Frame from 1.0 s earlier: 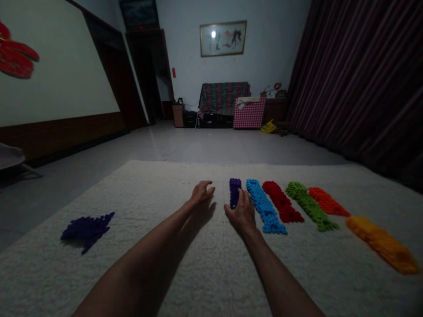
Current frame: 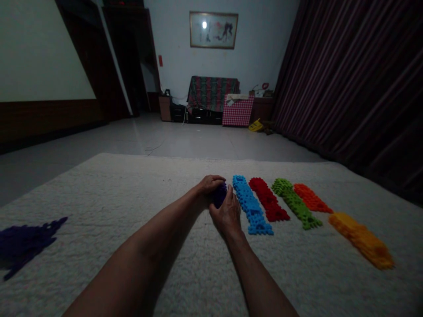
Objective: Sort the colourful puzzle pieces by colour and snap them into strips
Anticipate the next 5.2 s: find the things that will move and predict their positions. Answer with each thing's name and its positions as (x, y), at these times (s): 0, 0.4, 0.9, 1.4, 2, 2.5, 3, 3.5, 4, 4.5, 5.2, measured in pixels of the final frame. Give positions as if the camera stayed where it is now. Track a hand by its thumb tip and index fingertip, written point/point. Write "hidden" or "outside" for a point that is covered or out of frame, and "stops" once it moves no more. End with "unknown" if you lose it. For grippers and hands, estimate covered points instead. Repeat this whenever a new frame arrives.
purple puzzle pieces: (220, 194) (217, 195) (206, 200) (135, 213) (67, 206) (63, 223) (53, 220) stops
blue puzzle pieces: (251, 205) (251, 205) (251, 205) (251, 205) (251, 205) (251, 205) (251, 205) (251, 205) (244, 194) (245, 195) (248, 199)
left hand: (222, 182)/(226, 181) (217, 182)/(221, 182) (211, 199)/(206, 184) (136, 209)/(132, 194) (62, 196)/(59, 184) (62, 202)/(64, 200) (113, 210)/(120, 203) (137, 222)/(142, 220) (153, 213)/(158, 208) (235, 180)/(229, 173) (245, 185)/(244, 181)
right hand: (214, 203)/(229, 185) (213, 203)/(224, 184) (204, 208)/(211, 186) (133, 226)/(141, 200) (51, 220)/(80, 199) (39, 246)/(59, 210) (149, 228)/(143, 210) (244, 211)/(254, 195) (245, 212)/(253, 197) stops

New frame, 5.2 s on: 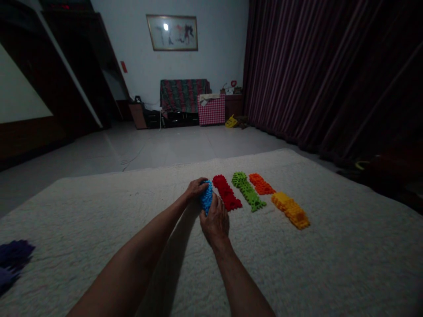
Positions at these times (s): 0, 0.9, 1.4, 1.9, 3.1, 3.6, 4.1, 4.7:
blue puzzle pieces: (208, 196) (200, 203) (152, 221) (53, 249) (12, 264) outside stops
left hand: (207, 184)/(208, 180) (198, 195)/(199, 187) (151, 213)/(155, 203) (50, 240)/(62, 225) (37, 225)/(44, 219) (60, 225)/(71, 221) (133, 220)/(139, 215) (202, 185)/(202, 180)
right hand: (206, 210)/(213, 192) (198, 213)/(206, 195) (151, 232)/(161, 210) (45, 263)/(72, 235) outside/(33, 241) (77, 255)/(81, 239) (218, 213)/(219, 198) (221, 203)/(231, 188)

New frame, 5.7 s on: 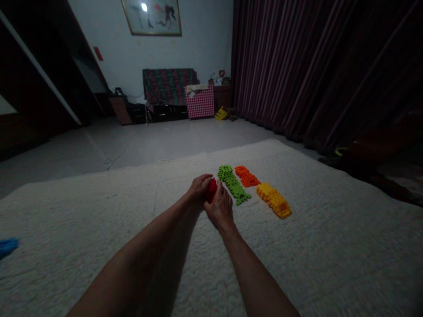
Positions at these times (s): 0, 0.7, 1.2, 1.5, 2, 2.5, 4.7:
red puzzle pieces: (211, 189) (194, 202) (125, 227) (55, 251) outside (7, 247) outside
left hand: (210, 179)/(213, 177) (190, 194)/(194, 188) (118, 220)/(126, 208) (40, 241)/(54, 226) outside outside/(5, 216) unknown
right hand: (208, 200)/(218, 181) (187, 210)/(196, 191) (113, 242)/(124, 218) (29, 271)/(50, 243) outside/(1, 245) outside outside/(2, 248)

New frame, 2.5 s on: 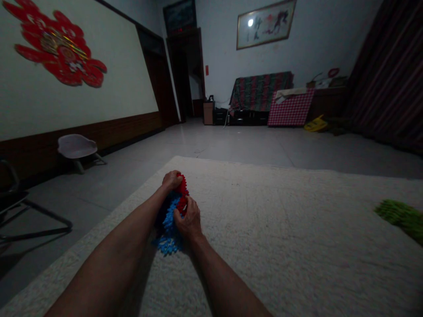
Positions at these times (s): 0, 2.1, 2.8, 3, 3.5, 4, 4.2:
red puzzle pieces: (182, 194) (182, 203) (182, 210) stops
green puzzle pieces: (403, 218) (403, 218) (403, 218) (403, 218) (403, 218) (402, 226) (402, 229)
right hand: (177, 210)/(184, 196) (176, 206)/(187, 194) (252, 245)/(252, 224) (350, 255)/(344, 233) outside outside outside

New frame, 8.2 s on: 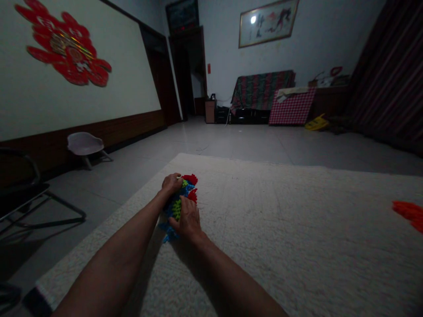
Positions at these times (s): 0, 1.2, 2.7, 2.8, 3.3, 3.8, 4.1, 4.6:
yellow puzzle pieces: outside outside (328, 231) (298, 232) (257, 216) (193, 214) (187, 210) (187, 210)
left hand: (182, 178)/(181, 175) (251, 211)/(250, 217) (251, 211)/(251, 212) (251, 211)/(251, 212) (226, 204)/(230, 199) (185, 199)/(191, 193) (210, 206)/(214, 201) (245, 210)/(246, 210)
right hand: (171, 219)/(179, 195) (312, 233)/(311, 218) (335, 238)/(332, 224) (307, 239)/(304, 224) (252, 211)/(251, 205) (192, 189)/(195, 186) (237, 200)/(232, 197) (370, 225)/(359, 216)

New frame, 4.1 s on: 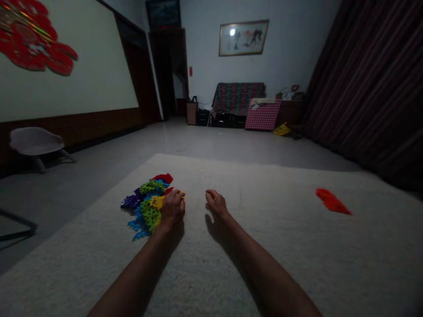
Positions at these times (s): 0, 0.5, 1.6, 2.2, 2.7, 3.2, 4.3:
orange puzzle pieces: (332, 202) (332, 202) (317, 194) (260, 199) (251, 204) (245, 207) (175, 192)
left hand: (181, 201)/(185, 197) (213, 203)/(215, 203) (222, 202)/(223, 201) (222, 201)/(224, 200) (237, 197)/(236, 190) (244, 205)/(244, 198) (177, 188)/(176, 183)
right hand: (206, 194)/(202, 192) (299, 206)/(294, 200) (314, 194)/(319, 192) (258, 195)/(261, 190) (259, 223)/(258, 199) (244, 214)/(242, 197) (171, 200)/(180, 185)

